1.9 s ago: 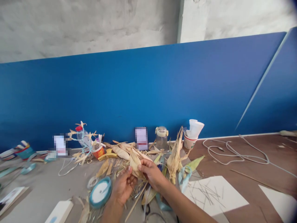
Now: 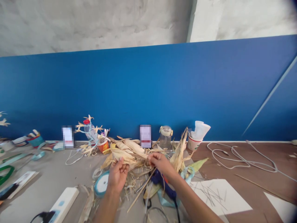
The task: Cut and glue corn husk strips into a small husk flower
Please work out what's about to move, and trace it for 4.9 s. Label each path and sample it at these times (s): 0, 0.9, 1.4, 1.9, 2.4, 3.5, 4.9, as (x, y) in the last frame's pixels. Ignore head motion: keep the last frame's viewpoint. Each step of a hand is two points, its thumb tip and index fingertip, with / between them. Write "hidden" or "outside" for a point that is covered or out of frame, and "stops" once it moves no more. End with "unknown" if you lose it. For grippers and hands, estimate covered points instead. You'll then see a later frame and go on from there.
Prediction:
dried corn husk piece: (127, 160) (131, 159) (133, 161) (134, 159) (133, 159) (134, 160) (124, 156)
black-handled scissors: (148, 199) (148, 199) (144, 199) (145, 199) (146, 199) (148, 189) (154, 176)
thin wooden stick: (141, 190) (141, 190) (141, 190) (141, 190) (141, 193) (146, 174) (138, 186)
left hand: (127, 159)/(118, 166) (133, 159)/(127, 165) (138, 162)/(133, 164) (136, 161)/(130, 167) (136, 161)/(130, 165) (137, 162)/(131, 166) (124, 156)/(119, 165)

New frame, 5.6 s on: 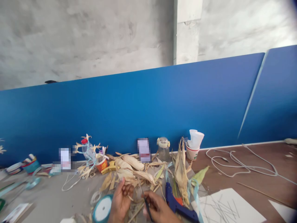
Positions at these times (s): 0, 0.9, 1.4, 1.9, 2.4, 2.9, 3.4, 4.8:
dried corn husk piece: (127, 177) (128, 178) (131, 181) (136, 186) (139, 189) (137, 188) (135, 188) (143, 198)
black-handled scissors: (147, 205) (155, 193) (155, 195) (156, 193) (152, 191) (152, 191) (152, 193) outside
left hand: (126, 177)/(121, 188) (128, 181)/(122, 187) (130, 184)/(127, 184) (136, 186)/(132, 188) (138, 188)/(135, 189) unknown
right hand: (142, 212)/(140, 203) (152, 197)/(147, 188) (151, 200)/(149, 199) (153, 197)/(150, 192) (147, 200)/(149, 188) (146, 202)/(148, 190) (149, 203)/(150, 194) outside

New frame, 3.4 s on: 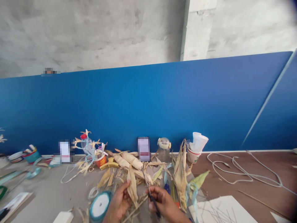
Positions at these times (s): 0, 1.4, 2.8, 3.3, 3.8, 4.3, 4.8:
dried corn husk piece: (133, 186) (141, 198) (133, 180) (147, 186) (146, 186) (147, 187) (147, 191)
black-handled scissors: (150, 195) outside (159, 182) (154, 188) stops
left hand: (132, 181)/(129, 186) (143, 192)/(141, 197) (133, 179)/(133, 181) (147, 190)/(146, 189) (142, 185)/(139, 192) (143, 188)/(138, 195) (140, 191)/(142, 194)
right hand: (147, 205)/(148, 195) outside (157, 190)/(153, 180) (147, 194)/(150, 184) (147, 197)/(150, 185) (150, 195)/(149, 189) (147, 203)/(148, 189)

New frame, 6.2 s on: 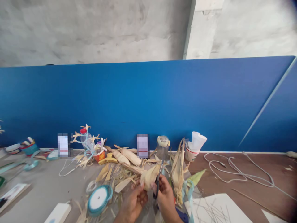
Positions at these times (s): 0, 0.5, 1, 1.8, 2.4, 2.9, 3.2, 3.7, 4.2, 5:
dried corn husk piece: (150, 176) (150, 176) (146, 176) (134, 169) (140, 173) (139, 173) (139, 173) stops
black-handled scissors: (157, 182) (156, 182) (154, 184) (147, 198) (149, 195) (147, 193) (148, 194) (148, 193) (148, 193) (147, 195)
left hand: (144, 183)/(140, 187) (144, 181)/(141, 185) (140, 177)/(139, 180) (128, 171)/(125, 176) (135, 174)/(131, 179) (133, 173)/(131, 176) stops
right hand: (150, 183)/(152, 174) (150, 183)/(153, 174) (147, 187)/(150, 178) (144, 208)/(142, 202) (144, 200)/(144, 196) (144, 201)/(143, 197) (143, 200)/(143, 198) (143, 198)/(144, 197) (143, 197)/(144, 197) (141, 201)/(142, 200)

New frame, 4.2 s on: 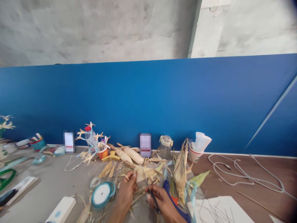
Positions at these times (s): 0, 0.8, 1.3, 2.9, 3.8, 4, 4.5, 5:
dried corn husk piece: (143, 174) (142, 173) (141, 173) (142, 175) (137, 179) (138, 177) (139, 175) (140, 181)
black-handled scissors: (150, 191) (149, 193) (148, 195) (148, 194) (148, 205) (148, 202) (148, 200) (148, 199)
left hand: (138, 172)/(137, 175) (136, 171)/(135, 174) (134, 170)/(135, 173) (135, 171)/(136, 172) (130, 169)/(131, 166) (130, 168)/(131, 167) (135, 172)/(132, 178) (138, 180)/(133, 185)
right hand: (146, 195)/(146, 195) (143, 199)/(144, 197) (144, 203)/(143, 200) (144, 199)/(145, 200) (144, 211)/(145, 208) (145, 208)/(145, 204) (142, 203)/(145, 201) (142, 206)/(144, 204)

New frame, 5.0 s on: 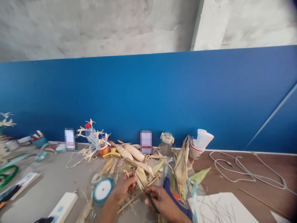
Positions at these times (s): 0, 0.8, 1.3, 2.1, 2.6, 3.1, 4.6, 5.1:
dried corn husk piece: (141, 177) (140, 182) stops
left hand: (138, 176)/(134, 182) (135, 170)/(132, 174) (136, 170)/(134, 172) (136, 170)/(134, 173) (137, 171)/(135, 174) (136, 170)/(134, 173) (135, 168)/(133, 171) (134, 168)/(131, 170)

